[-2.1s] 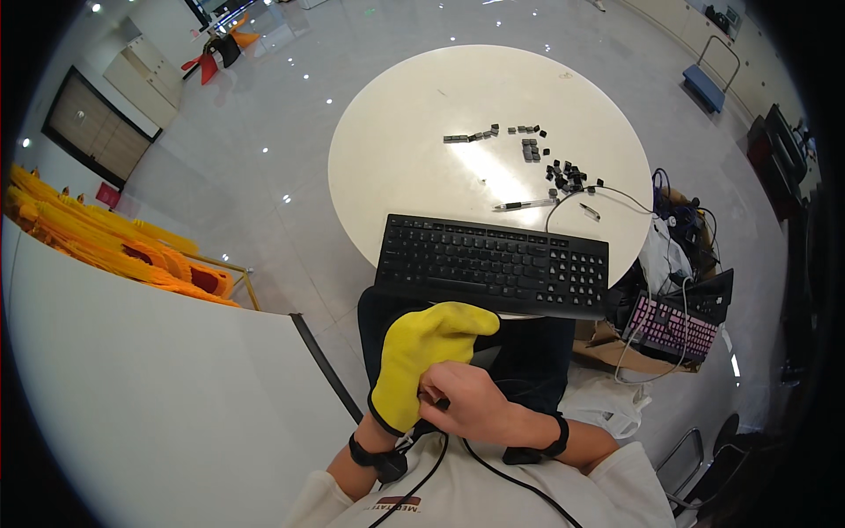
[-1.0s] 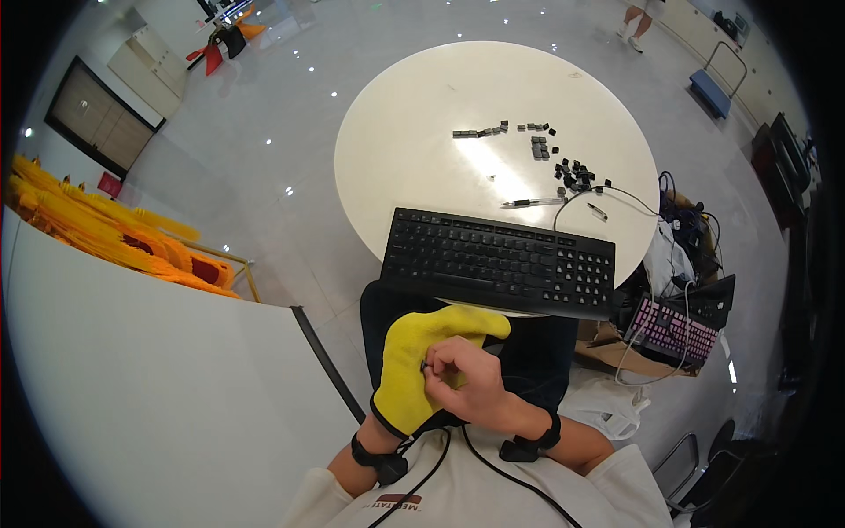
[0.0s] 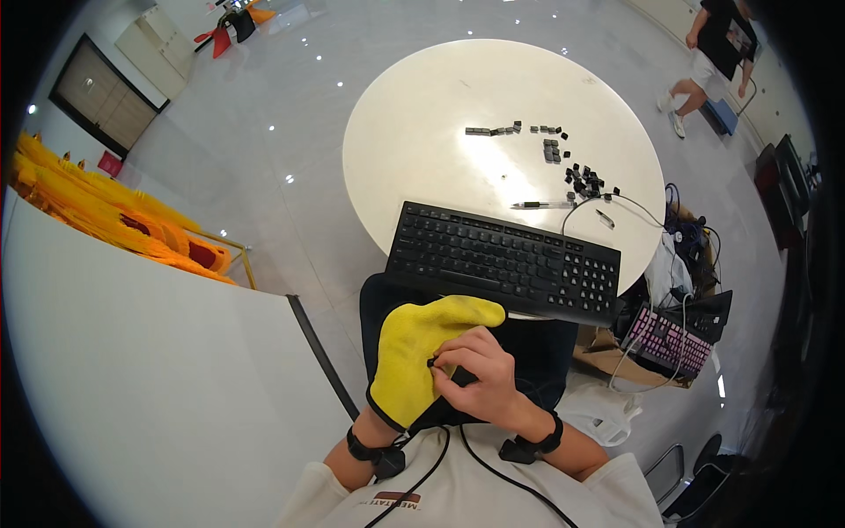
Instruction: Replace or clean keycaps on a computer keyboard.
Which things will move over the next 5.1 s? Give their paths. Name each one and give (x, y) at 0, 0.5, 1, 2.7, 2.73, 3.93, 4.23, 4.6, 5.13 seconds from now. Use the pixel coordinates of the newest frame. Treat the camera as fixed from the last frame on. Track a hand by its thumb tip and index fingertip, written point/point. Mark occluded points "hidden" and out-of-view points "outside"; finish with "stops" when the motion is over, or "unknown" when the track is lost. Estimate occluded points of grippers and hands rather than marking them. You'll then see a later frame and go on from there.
yellow cleaning cloth: (412, 348) (411, 354) (399, 372) (396, 370) (397, 369) (403, 368) (406, 370) (400, 371) (371, 363)
small black keycap: (430, 362) (431, 363) (473, 219) (467, 217) (468, 217) hidden hidden hidden hidden
left hand: (456, 341)/(467, 311) (461, 353)/(460, 316) (452, 359)/(459, 334) (441, 353)/(448, 336) (441, 353)/(449, 335) (451, 352)/(457, 336) (454, 351)/(462, 337) (453, 362)/(455, 341) (423, 362)/(407, 331)
right hand: (440, 370)/(442, 361) (440, 367)/(441, 362) (480, 225)/(481, 218) (472, 221)/(471, 215) (473, 221)/(472, 215) (473, 219)/(468, 219) (468, 221)/(474, 221) (488, 176)/(487, 169) (484, 137)/(481, 123)

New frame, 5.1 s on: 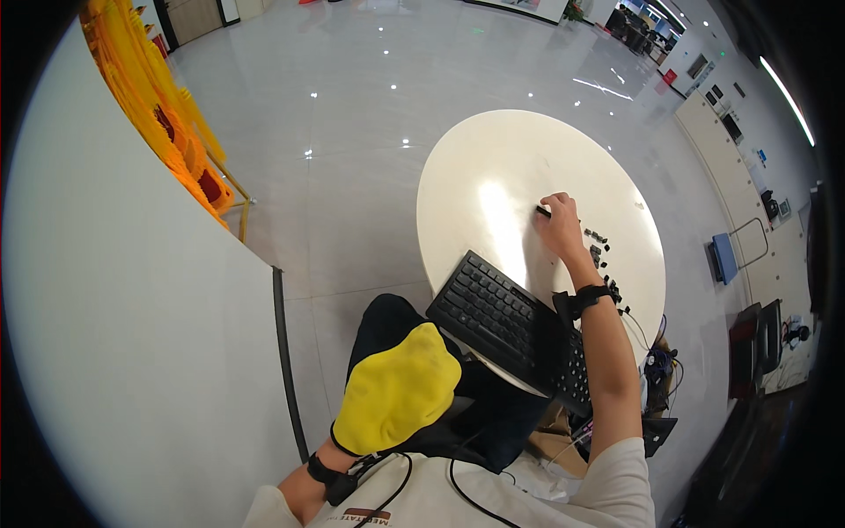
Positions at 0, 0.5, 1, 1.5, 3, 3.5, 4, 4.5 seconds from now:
yellow cleaning cloth: (399, 391) (385, 416) (395, 416) (430, 424) (425, 407) (429, 402) (433, 403) (433, 393)
small black keycap: (539, 209) (537, 204) (515, 384) (462, 421) (456, 402) (441, 420) (451, 406) (434, 419)
left hand: (451, 405)/(446, 373) (434, 435)/(430, 414) (438, 429)/(451, 405) (469, 428)/(479, 391) (436, 389)/(463, 383) (433, 389)/(465, 382) (449, 385)/(467, 378) (452, 403)/(465, 402)
right hand: (541, 216)/(543, 203) (541, 213)/(542, 206) (513, 389)/(517, 376) (464, 427)/(468, 418) (457, 407)/(464, 401) (442, 425)/(449, 419) (450, 412)/(458, 406) (432, 431)/(440, 424)

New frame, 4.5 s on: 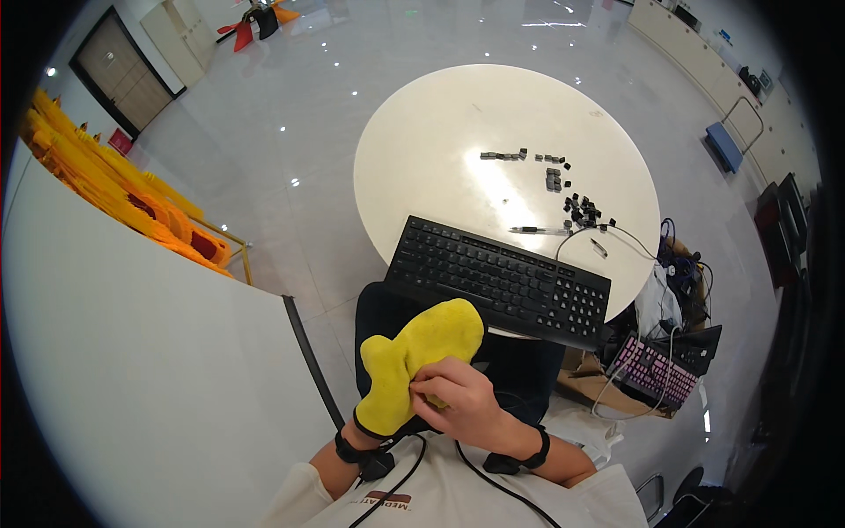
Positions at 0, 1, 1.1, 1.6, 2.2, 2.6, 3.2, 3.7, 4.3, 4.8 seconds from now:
yellow cleaning cloth: (407, 362) (401, 361) (400, 361) (398, 359) stops
small black keycap: (411, 387) (412, 370) (413, 367) hidden hidden hidden hidden hidden hidden (400, 377)
left hand: (428, 367)/(444, 364) (403, 348)/(437, 329) (401, 347)/(436, 327) (392, 350)/(434, 332) (392, 350)/(433, 333) (388, 346)/(424, 325) (392, 344)/(428, 322) (415, 353)/(433, 323) (407, 343)/(435, 320) (422, 354)/(429, 322)
right hand: (414, 399)/(416, 390) (414, 381)/(418, 370) (414, 379)/(419, 367) (405, 402)/(405, 395) (408, 393)/(408, 386) (407, 374)/(406, 367) (403, 383)/(403, 375) (404, 398)/(403, 391) (406, 392)/(406, 386) (408, 385)/(407, 377)

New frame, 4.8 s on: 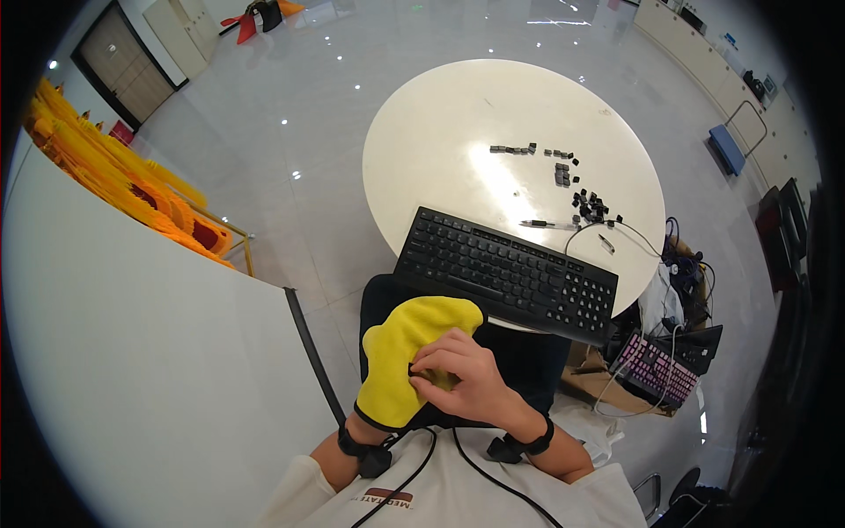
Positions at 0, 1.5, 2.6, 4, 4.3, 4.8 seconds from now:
yellow cleaning cloth: (403, 352) (408, 360) (398, 369) (394, 368) (399, 367) (398, 379)
small black keycap: (411, 370) (429, 354) (494, 242) (484, 232) hidden hidden
left hand: (434, 346)/(441, 313) (458, 346)/(458, 321) (445, 371)/(443, 342) (439, 373)/(438, 347) (440, 367)/(444, 356) (444, 384)/(441, 365)
right hand: (419, 377)/(418, 369) (435, 365)/(434, 348) (499, 247)/(502, 239) (490, 241)/(489, 238) (493, 241)/(491, 240) (496, 227)/(491, 225)

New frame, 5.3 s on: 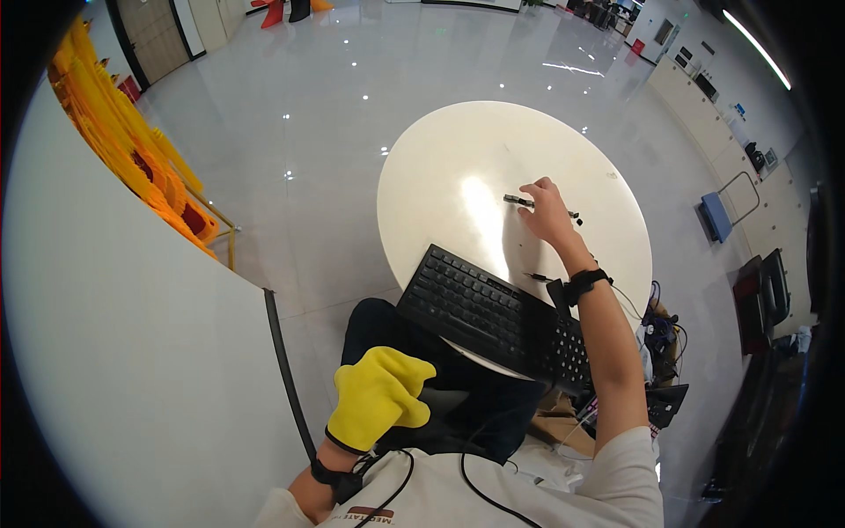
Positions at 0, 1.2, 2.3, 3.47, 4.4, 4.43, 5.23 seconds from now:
yellow cleaning cloth: (379, 395) (386, 393) (404, 398) (374, 364) (377, 371) (378, 371) (392, 378)
small black keycap: (507, 198) (495, 234) hidden (438, 452) (421, 385) (416, 385) (412, 402)
left hand: (421, 404)/(422, 385) (430, 402)/(434, 379) (427, 381)/(448, 364) (371, 382)/(387, 345) (366, 362)/(379, 324) (367, 362)/(380, 324) (387, 362)/(419, 337)
right hand: (523, 211)/(522, 191) (500, 244)/(498, 237) (427, 437)/(429, 424) (435, 455)/(430, 447) (433, 394)/(434, 385) (427, 393)/(428, 384) (427, 416)/(418, 405)

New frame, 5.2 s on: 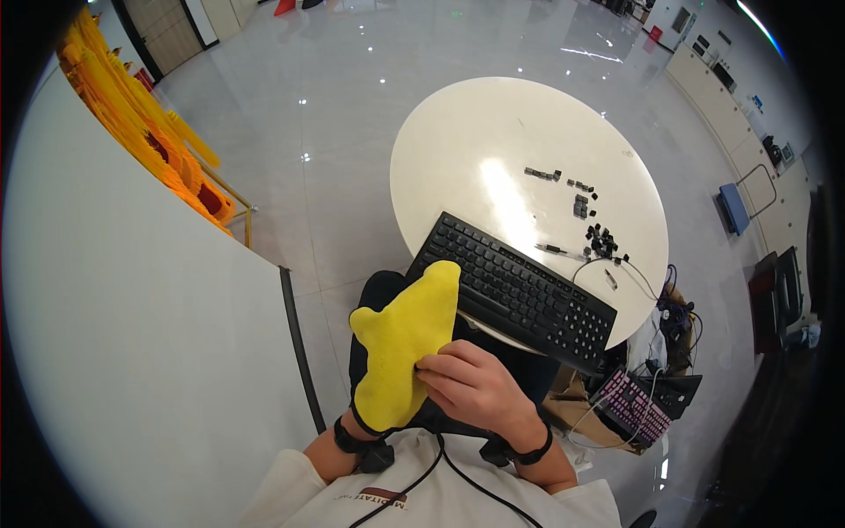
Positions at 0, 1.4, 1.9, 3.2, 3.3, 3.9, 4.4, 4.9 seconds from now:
small black keycap: (417, 368) (439, 340) hidden (433, 370) hidden hidden hidden hidden
left hand: (394, 328)/(428, 305) (423, 321)/(451, 291) (403, 321)/(435, 300) (413, 325)/(444, 300) (412, 327)/(441, 302) (400, 334)/(429, 308) (432, 348)/(427, 303) (412, 353)/(421, 313)
right hand: (433, 386)/(424, 373) (438, 353)/(445, 346) (412, 397)/(417, 392) (432, 382)/(439, 374) (423, 396)/(430, 388) (419, 387)/(423, 379) (420, 380)/(422, 372) (402, 400)/(403, 394)

